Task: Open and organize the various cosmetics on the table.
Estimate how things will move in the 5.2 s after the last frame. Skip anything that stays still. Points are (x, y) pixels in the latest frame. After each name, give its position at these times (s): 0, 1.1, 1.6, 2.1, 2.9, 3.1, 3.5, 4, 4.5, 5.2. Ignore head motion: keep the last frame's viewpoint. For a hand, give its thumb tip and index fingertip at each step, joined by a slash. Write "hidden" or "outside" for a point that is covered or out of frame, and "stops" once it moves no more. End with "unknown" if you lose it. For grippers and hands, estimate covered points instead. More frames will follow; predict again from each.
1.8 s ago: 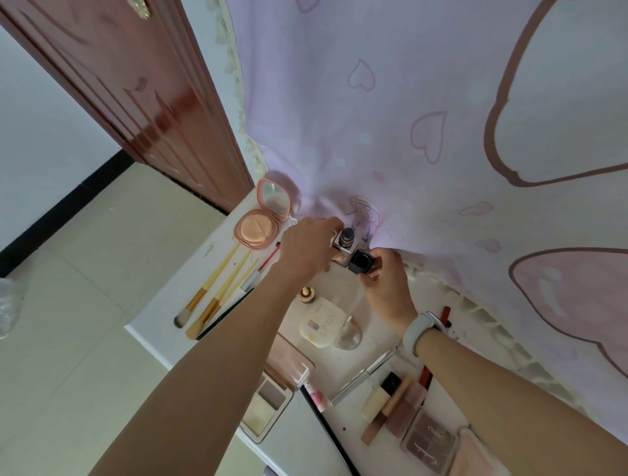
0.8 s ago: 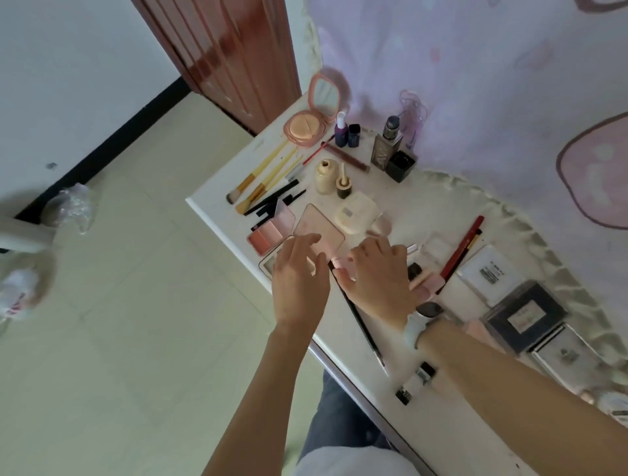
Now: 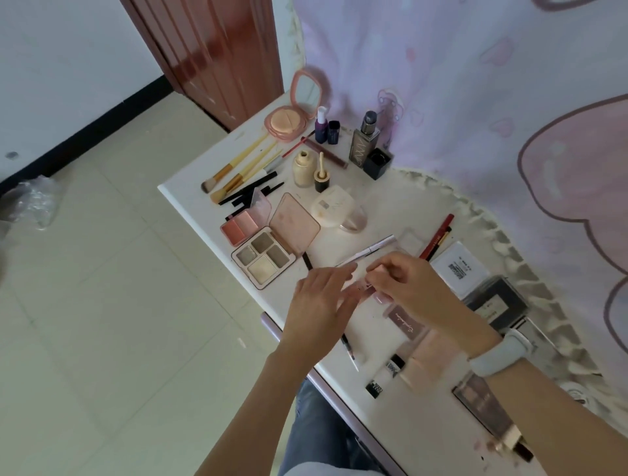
peach-pink lip balm stick: (359, 289) (367, 275) (355, 242) (394, 184) (389, 192) stops
clear lip balm cap with pink end: (372, 285) (387, 265) (430, 206) (422, 188) (404, 195) stops
long black eyebrow pencil: (343, 339) (343, 339) (343, 339) (343, 339) (343, 339) (343, 339) (343, 339) (326, 306) (361, 265) (309, 219)
left hand: (363, 287)/(356, 267) (382, 269)/(384, 254) (368, 239)/(370, 234) (393, 183)/(396, 174) (385, 194)/(390, 180) (383, 195)/(387, 169) (380, 229)/(382, 209) (291, 302)/(294, 287) (333, 302)/(341, 295) (269, 263)/(276, 259)
right hand: (366, 272)/(365, 274) (381, 259)/(382, 258) (424, 221)/(421, 218) (411, 195)/(414, 196) (396, 203)/(401, 198) (396, 206)/(403, 193) (427, 218)/(426, 209) (328, 322)/(346, 321) (356, 275)/(360, 285) (294, 223)/(291, 239)

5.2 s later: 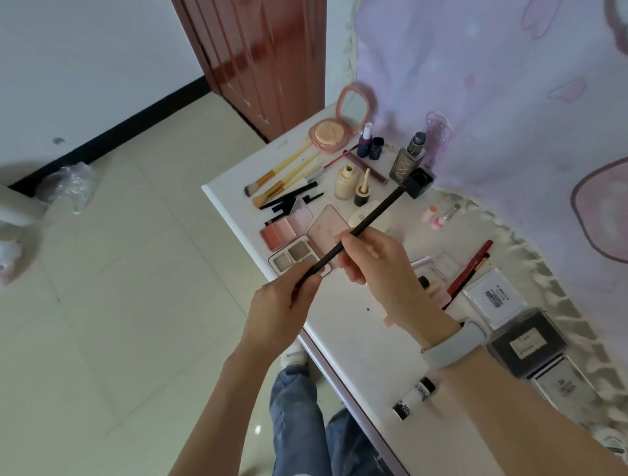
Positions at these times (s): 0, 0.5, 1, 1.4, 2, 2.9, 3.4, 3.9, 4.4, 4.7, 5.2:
long black eyebrow pencil: (353, 234) (250, 157) (271, 167) stops
slim silver mascara tube: (386, 277) (386, 277) (386, 277) (386, 277) (386, 277) (386, 277) (372, 267) (362, 290) (354, 276) (369, 279) (392, 287)
mascara wand with silver handle: (421, 262) (421, 262) (421, 262) (421, 262) (421, 262) (421, 262) (403, 265) (404, 305) (407, 280) (416, 286) (435, 287)
left hand: (312, 273)/(318, 269) (215, 179)/(220, 184) (229, 199)/(229, 173) (243, 173)/(243, 160) (276, 175)/(273, 170) (372, 309)/(377, 287) (364, 331)/(364, 308) (368, 299)/(369, 289) (346, 286)/(341, 279) (352, 283)/(359, 283) (391, 282)/(377, 304)
right hand: (342, 237)/(337, 252) (286, 180)/(279, 174) (300, 168)/(287, 162) (282, 181)/(283, 162) (290, 187)/(292, 168) (442, 286)/(431, 274) (411, 262)/(405, 260) (414, 303)/(410, 292) (424, 274)/(424, 279) (425, 276)/(424, 280) (443, 273)/(435, 281)

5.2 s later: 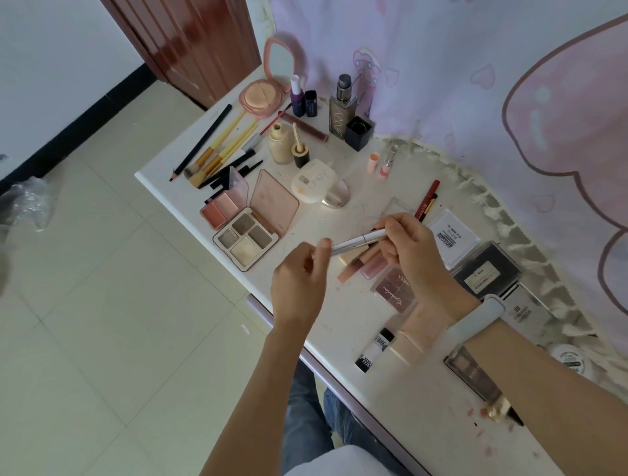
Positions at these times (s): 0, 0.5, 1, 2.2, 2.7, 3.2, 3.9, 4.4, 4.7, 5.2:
slim silver mascara tube: (345, 246) (350, 260) (370, 256) (358, 182) (369, 171) stops
mascara wand with silver handle: (376, 236) (385, 247) (402, 247) (418, 170) (395, 174) (388, 177) stops
small clear square eyeshadow case: (396, 210) (396, 210) (396, 210) (396, 210) (396, 210) (396, 210) (397, 211) (406, 217) (347, 237) (275, 274)
left hand: (328, 237)/(323, 264) (358, 265)/(352, 251) (354, 249)/(351, 271) (359, 192)/(361, 185) (367, 174)/(362, 165) (369, 174)/(367, 163) (356, 191)/(357, 173) (345, 226)/(356, 221) (316, 233)/(345, 234) (283, 293)/(257, 266)
right hand: (384, 220)/(375, 229) (392, 242)/(381, 246) (398, 248)/(391, 243) (410, 185)/(407, 173) (387, 185)/(389, 177) (383, 189)/(385, 182) (390, 219)/(399, 201) (388, 225)/(392, 198) (356, 243)/(352, 226) (297, 250)/(304, 265)

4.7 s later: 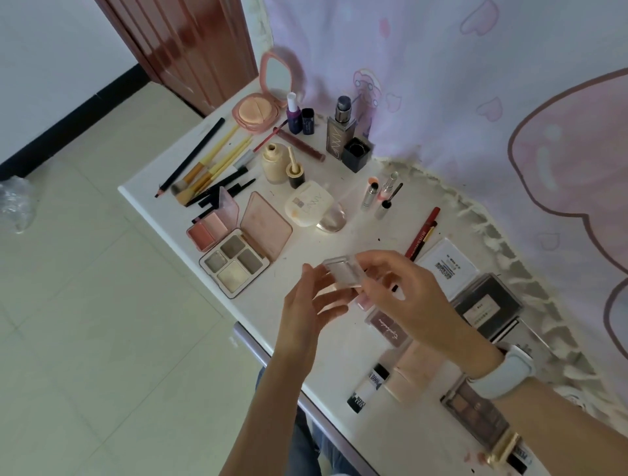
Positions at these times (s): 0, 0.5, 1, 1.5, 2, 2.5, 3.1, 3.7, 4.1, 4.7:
small clear square eyeshadow case: (342, 272) (266, 304) (263, 304) (268, 297) stops
cream lip gloss tube: (353, 276) (353, 276) (353, 276) (348, 279) (343, 253) (357, 298) (367, 284) (373, 288) (375, 290) (420, 243)
black lip gloss applicator cap: (368, 265) (368, 265) (368, 265) (367, 266) (356, 284) (330, 303) (343, 286) (349, 294) (354, 296) (332, 276)
left hand: (309, 263)/(340, 264) (272, 323)/(246, 292) (270, 323)/(243, 299) (275, 321)/(256, 298) (317, 306)/(311, 287) (329, 298)/(327, 296) (353, 296)/(334, 267) (359, 290)/(345, 268) (347, 287)/(354, 283) (324, 279)/(338, 267)
right hand: (353, 279)/(348, 260) (289, 278)/(296, 294) (288, 269)/(295, 285) (356, 269)/(343, 258) (344, 264)/(344, 258) (349, 278)/(358, 300) (369, 267)/(361, 280) (376, 269)/(371, 282) (375, 273)/(372, 283) (410, 246)/(408, 242)

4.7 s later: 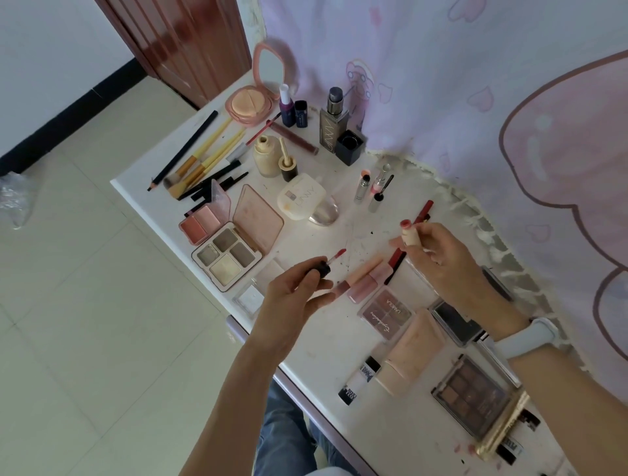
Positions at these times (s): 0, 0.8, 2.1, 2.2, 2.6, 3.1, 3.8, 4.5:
cream lip gloss tube: (410, 235) (386, 224) (377, 216) stops
black lip gloss applicator cap: (323, 268) (340, 239) (359, 215) stops
slim peach lip tint tube: (363, 271) (363, 271) (363, 271) (363, 271) (356, 266) (362, 282) (347, 288) (362, 271)
brownish-pink lip tint applicator cap: hidden hidden hidden hidden (331, 281) (342, 290) (321, 297) (320, 283)
left hand: (315, 272)/(329, 260) (346, 244)/(345, 225) (347, 256)/(346, 243) (344, 279)/(343, 265) (323, 288)/(327, 280) (342, 279)/(341, 286) (328, 297)/(321, 291) (317, 273)/(318, 275)
right hand: (401, 238)/(399, 234) (379, 228)/(383, 221) (385, 248)/(384, 238) (379, 263)/(377, 251) (376, 252)/(372, 240) (379, 242)/(362, 244) (354, 267)/(349, 284) (368, 276)/(360, 267)

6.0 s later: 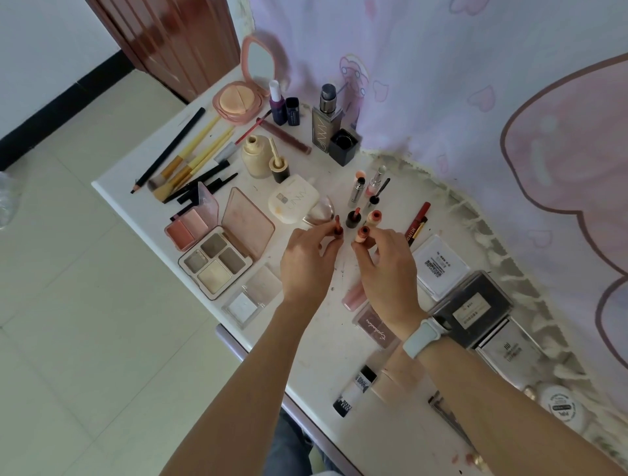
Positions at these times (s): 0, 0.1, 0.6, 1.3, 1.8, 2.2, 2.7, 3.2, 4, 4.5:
frosted pink lip gloss tube: (354, 297) (354, 297) (354, 297) (357, 282) (346, 282) (348, 283) (349, 288) (350, 285) (348, 284) (358, 289)
left hand: (337, 237)/(336, 224) (339, 238)/(339, 225) (337, 243)/(331, 222) (343, 298)/(341, 285) (325, 293)/(332, 276) (321, 284)/(331, 279) (314, 284)/(334, 304) (311, 279)/(324, 305) (310, 278)/(321, 305) (348, 300)/(354, 292)
right hand: (353, 244)/(359, 231) (353, 243)/(359, 230) (358, 248)/(366, 229) (370, 276)/(363, 253) (363, 267)/(359, 273) (364, 273)/(356, 275) (351, 281)/(350, 284) (351, 291)/(348, 275) (352, 290)/(348, 266) (368, 284)/(355, 274)

